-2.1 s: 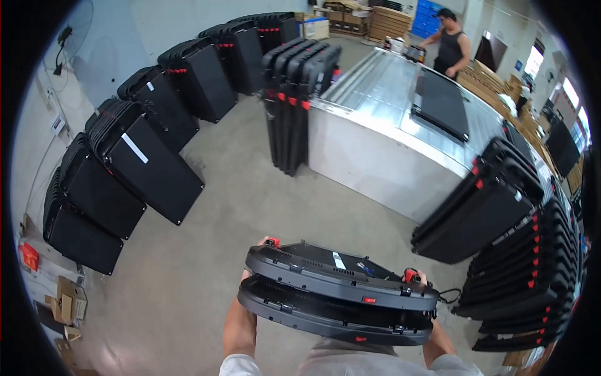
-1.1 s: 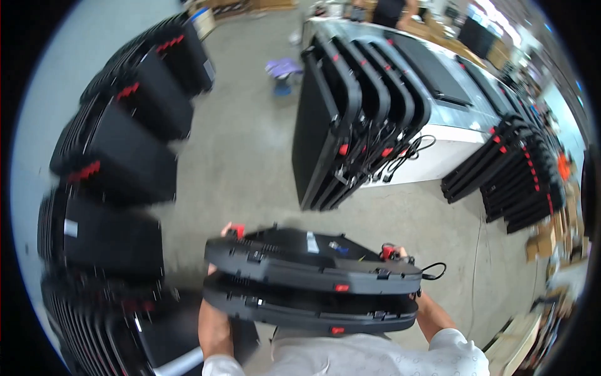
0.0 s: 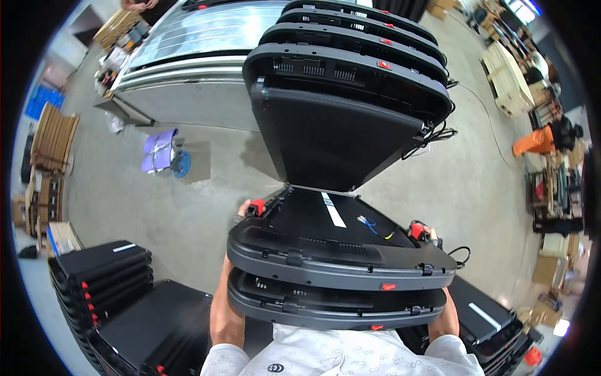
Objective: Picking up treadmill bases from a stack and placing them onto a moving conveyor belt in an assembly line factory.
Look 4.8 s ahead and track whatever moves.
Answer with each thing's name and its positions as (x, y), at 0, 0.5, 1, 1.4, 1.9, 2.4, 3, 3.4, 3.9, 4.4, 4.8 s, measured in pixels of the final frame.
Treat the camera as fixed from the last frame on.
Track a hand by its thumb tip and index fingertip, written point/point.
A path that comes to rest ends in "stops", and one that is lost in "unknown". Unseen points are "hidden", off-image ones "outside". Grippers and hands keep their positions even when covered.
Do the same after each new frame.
black treadmill base with white stripe: (335, 305) (357, 197) (342, 179) (337, 184) (370, 223) (335, 241) (364, 208) (349, 169) (282, 188) (174, 180) (188, 169)
black treadmill base with white stripe: (338, 240) (370, 140) (348, 129) stops
left hand: (244, 198)/(259, 208) (257, 135)/(271, 142) (344, 133)/(349, 104) (381, 162)/(369, 131) (370, 229)/(372, 200) (359, 260)/(368, 229) (385, 198)/(394, 163) (446, 179)/(450, 165) (375, 238)/(392, 226) (153, 177)/(163, 162) (130, 145)/(135, 136)
right hand: (427, 228)/(413, 236) (445, 202)/(440, 198) (414, 181)/(421, 178) (421, 202)/(411, 202) (469, 196)/(463, 195) (432, 139)/(426, 143) (443, 170)/(443, 172) (438, 199)/(431, 195) (407, 216)/(395, 207) (252, 232)/(252, 233) (280, 223)/(295, 211)

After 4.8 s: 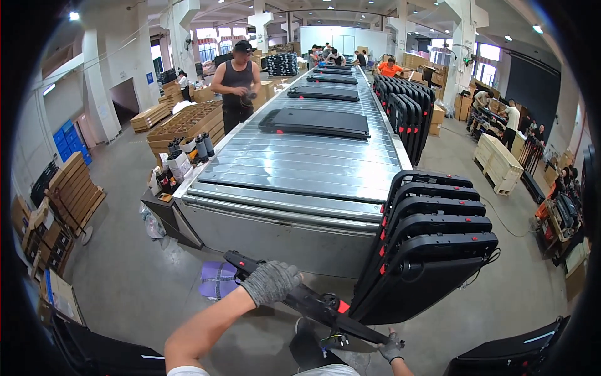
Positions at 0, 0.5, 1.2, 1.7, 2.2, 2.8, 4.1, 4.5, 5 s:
black treadmill base with white stripe: (315, 308) (296, 302) (241, 257) (245, 190) (283, 183) (292, 193) (298, 191) stops
left hand: (289, 284)/(295, 277) (245, 253)/(252, 249) (195, 221)/(200, 220) (179, 170)/(182, 169) (233, 210)/(233, 211) (233, 206)/(243, 214) (241, 205)/(250, 214) (245, 203)/(249, 214) (247, 206)/(250, 216)
right hand: (379, 343)/(390, 331) (350, 336)/(359, 326) (289, 306)/(298, 298) (266, 183)/(287, 185) (273, 206)/(279, 212) (335, 227)/(325, 235) (343, 228)/(337, 233) (344, 222)/(339, 227) (344, 221)/(338, 227)

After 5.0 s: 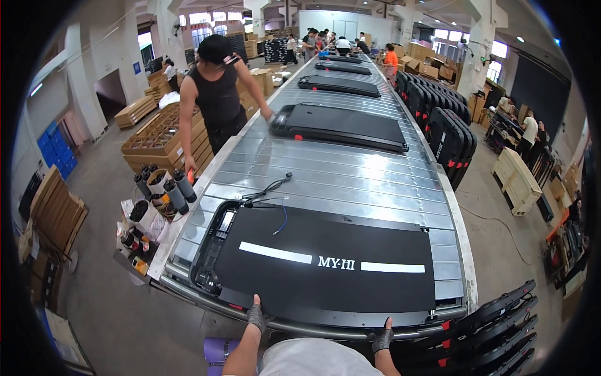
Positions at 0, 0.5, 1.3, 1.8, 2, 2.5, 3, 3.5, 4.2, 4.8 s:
black treadmill base with white stripe: (329, 263) (326, 259) (337, 257) (340, 257) (338, 255) (337, 253) (342, 233) stops
left hand: (256, 296)/(261, 301) (261, 292)/(265, 299) (245, 281)/(257, 284) (244, 277)/(252, 282) (247, 275)/(256, 280) (249, 279)/(257, 293) (288, 328)/(284, 334) (271, 366)/(269, 367) outside outside
right hand: (390, 317)/(380, 319) (396, 314)/(384, 315) (386, 314)/(374, 318) (385, 309)/(372, 315) (387, 308)/(374, 311) (363, 343)/(354, 345) (372, 365)/(369, 366) (504, 357)/(509, 352) (488, 370)/(500, 358) (499, 365)/(502, 359)

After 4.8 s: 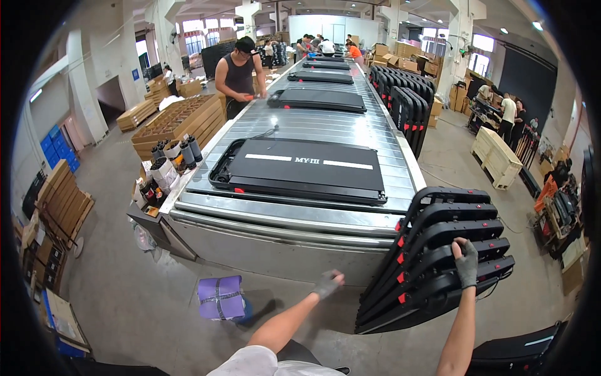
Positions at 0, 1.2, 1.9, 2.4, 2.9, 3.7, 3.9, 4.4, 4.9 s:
left hand: (338, 275)/(338, 279) (459, 250)/(457, 236) (457, 215)/(449, 208) (458, 212)/(453, 210) (463, 215)/(455, 212) (455, 235)/(452, 227) stops
right hand: (451, 243)/(453, 239) (467, 217)/(471, 205) (454, 209)/(454, 198) (450, 209)/(450, 199) (450, 212)/(448, 201) (449, 215)/(448, 203) (448, 215)/(448, 203) (444, 215)/(444, 204) (449, 213)/(449, 203)

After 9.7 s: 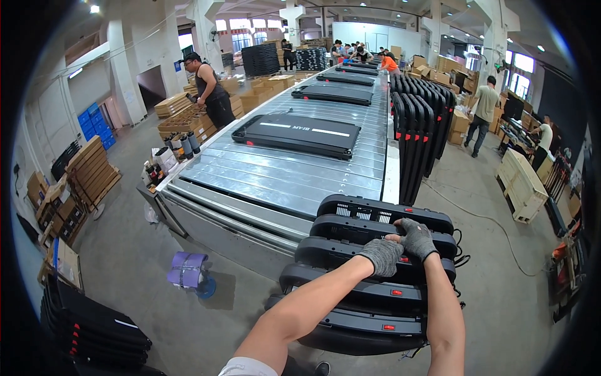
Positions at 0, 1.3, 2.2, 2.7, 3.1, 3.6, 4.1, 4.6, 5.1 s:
black treadmill base with white stripe: (359, 335) (359, 335) (359, 335) (359, 335) (359, 335) (355, 323) (339, 357) (264, 334) (245, 312)
left hand: (388, 266)/(393, 255) (387, 266)/(389, 257) (387, 265)/(391, 254) (388, 265)/(395, 254) (439, 304)/(451, 289) (442, 328)/(442, 322) (432, 374)/(434, 369) (322, 369)/(339, 363) (234, 291)/(246, 283)
right hand: (386, 240)/(398, 224) (385, 239)/(397, 224) (389, 235)/(399, 221) (428, 274)/(439, 259) (433, 358)/(437, 355) (411, 347)/(413, 346) outside/(408, 372) outside (303, 356)/(308, 357)

